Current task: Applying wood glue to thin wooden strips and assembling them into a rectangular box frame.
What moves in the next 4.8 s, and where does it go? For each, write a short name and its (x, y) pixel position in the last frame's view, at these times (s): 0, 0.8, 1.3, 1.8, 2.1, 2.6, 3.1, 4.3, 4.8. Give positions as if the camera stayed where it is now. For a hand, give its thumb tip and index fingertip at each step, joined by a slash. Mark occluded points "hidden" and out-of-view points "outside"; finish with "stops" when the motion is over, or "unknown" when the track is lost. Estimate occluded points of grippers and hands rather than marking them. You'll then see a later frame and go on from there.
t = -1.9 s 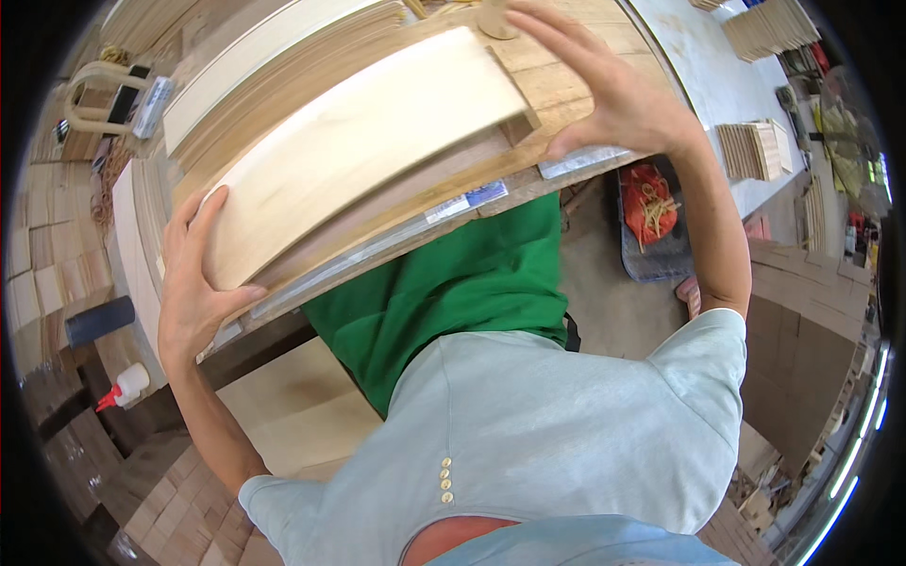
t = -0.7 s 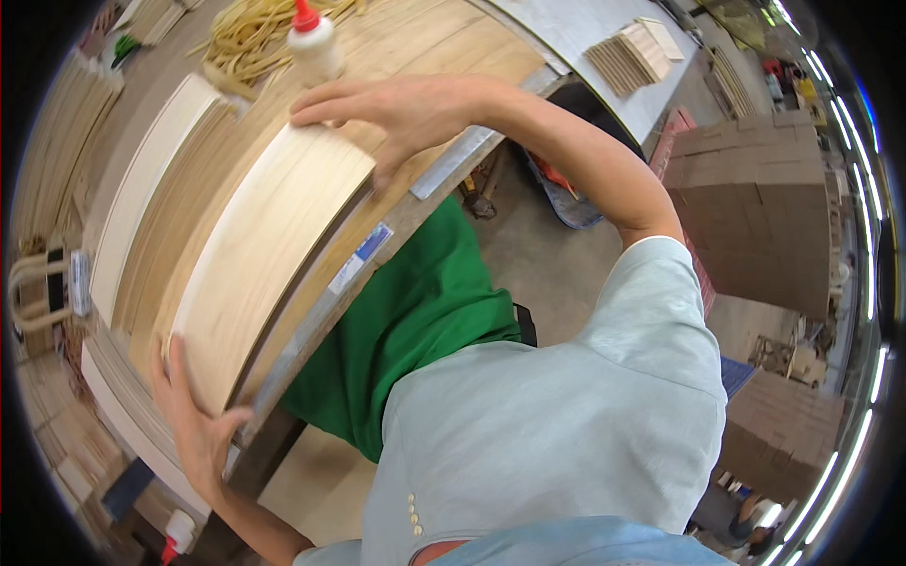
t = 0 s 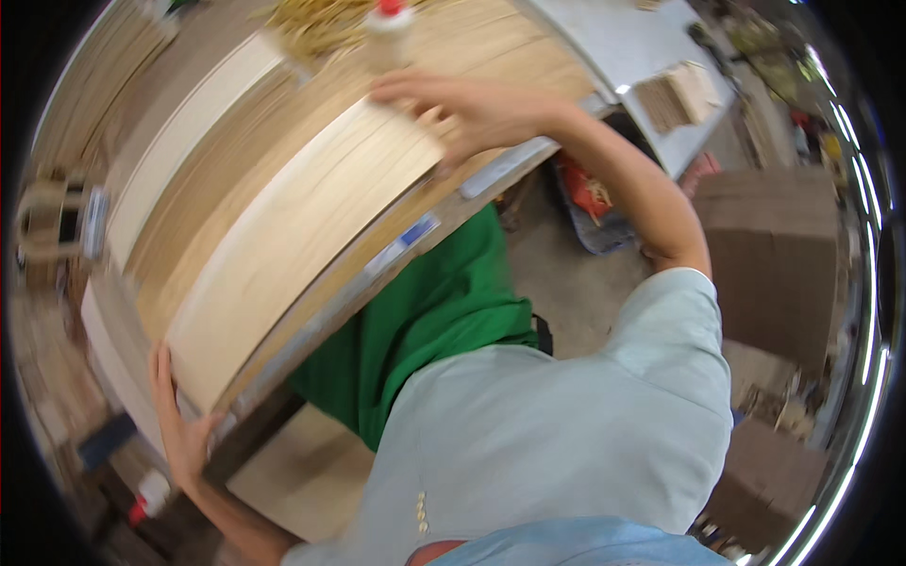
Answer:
long wooden box with purple lining: (300, 243) (296, 268) (311, 274) (276, 234) (292, 233) stops
pale wooden side panel: (290, 238) (296, 248) (314, 265) (301, 257) (323, 262) (330, 270) (315, 263) stops
yellow rubber band: hidden hidden hidden hidden hidden hidden outside (258, 255) (257, 243)
left hand: (218, 418)/(162, 345) (176, 393)/(181, 362) (201, 403)/(212, 376) (202, 391)/(150, 331) (220, 382)/(157, 325) (190, 384)/(158, 337) (178, 437)/(165, 403) (175, 386)/(154, 352) (180, 361)/(159, 323)
right hand: (446, 172)/(378, 95) (446, 93)/(434, 96) (445, 121)/(431, 135) (453, 131)/(401, 61) (449, 164)/(396, 77) (455, 146)/(412, 73) outside (445, 74)/(427, 52) (435, 76)/(416, 53)

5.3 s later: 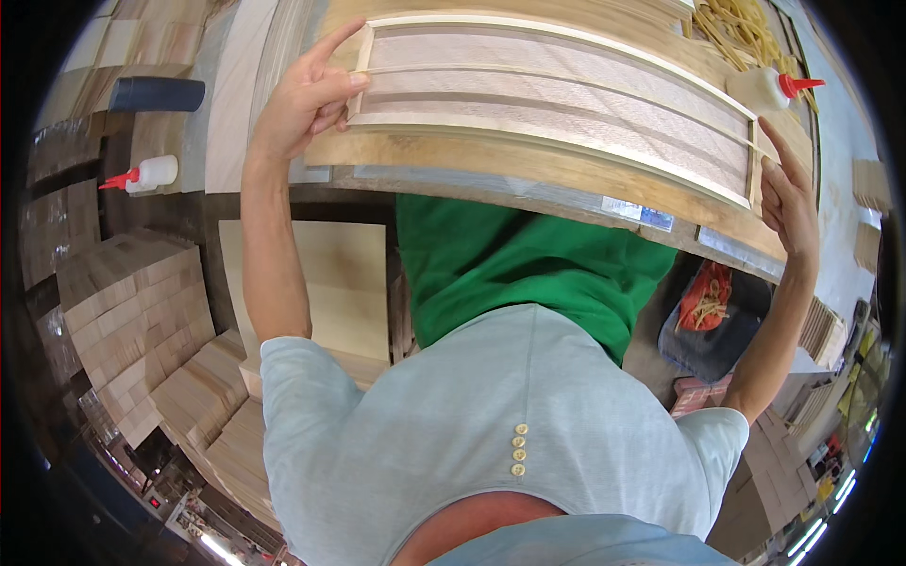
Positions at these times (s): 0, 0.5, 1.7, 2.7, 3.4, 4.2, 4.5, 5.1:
long wooden box with purple lining: (566, 99) (563, 101) (559, 110) (566, 118) (556, 108) stops
pale wooden side panel: (559, 141) (557, 143) (556, 160) (567, 72) (561, 62) stops
yellow rubber band: (566, 81) (569, 36) (597, 49) hidden hidden hidden hidden hidden
yellow rubber band: hidden hidden hidden hidden (781, 89) (838, 185) (720, 229) (553, 86)
left hand: (363, 83)/(361, 37) (354, 39)/(367, 33) (304, 92)/(336, 84) (315, 132)/(325, 51) (264, 144)/(287, 84) (258, 173)/(248, 138) (686, 267)/(719, 170) (328, 103)/(328, 56)
right hand: (762, 152)/(756, 121) (759, 120)/(745, 118) (761, 160)/(720, 153) (723, 212)/(738, 119) (777, 96)/(779, 102) unknown

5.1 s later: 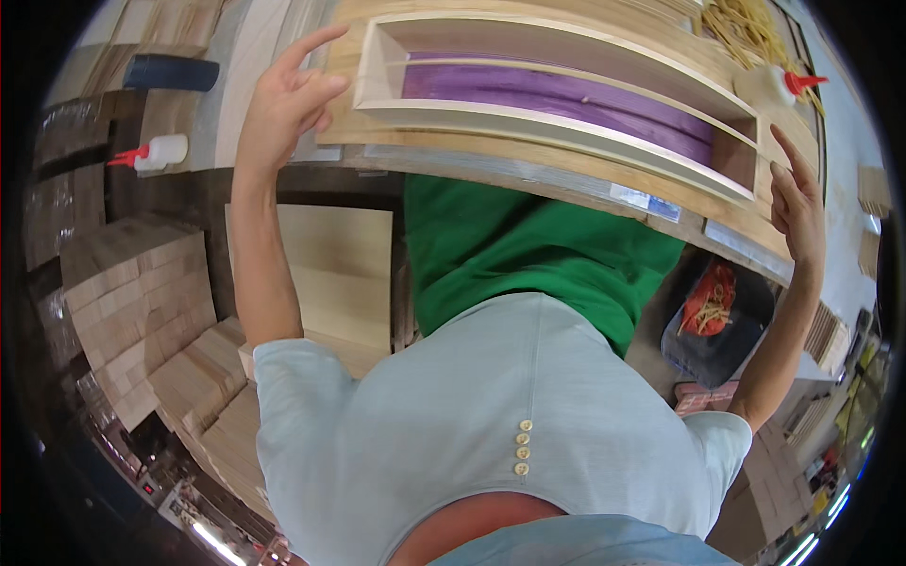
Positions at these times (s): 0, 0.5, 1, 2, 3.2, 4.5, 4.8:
long wooden box with purple lining: (566, 91) (567, 94) (569, 100) (554, 92) (560, 94) (553, 81) (591, 96)
pale wooden side panel: (573, 45) (572, 52) (575, 55) (554, 42) (557, 47) (556, 38) (600, 42)
yellow rubber band: (569, 72) (569, 29) (578, 34) hidden hidden hidden hidden
left hand: (348, 78)/(348, 35) (364, 33)/(385, 20) (364, 23)/(388, 22) (475, 117)/(541, 81) (498, 205)/(497, 98) (418, 121)/(404, 12) (412, 117)/(435, 1)
right hand: (777, 163)/(774, 132) (765, 125)/(748, 112) (758, 138)/(750, 118) (687, 164)/(664, 43) (667, 194)/(661, 60) (684, 172)/(665, 61) (688, 160)/(690, 62)

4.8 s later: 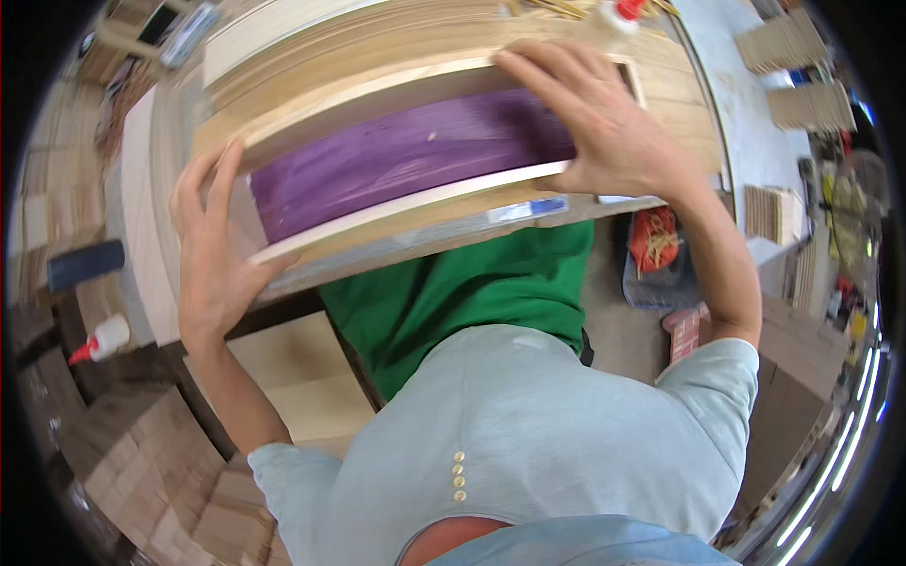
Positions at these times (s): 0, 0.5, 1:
long wooden box with purple lining: (422, 153) (449, 155) (465, 158)
pale wooden side panel: (408, 96) (435, 109) (463, 99)
left hand: (285, 246)/(251, 138) (292, 246)/(253, 144) (326, 129)/(310, 119)
right hand: (545, 156)/(502, 65) (563, 105)/(554, 40) (594, 74)/(583, 81)

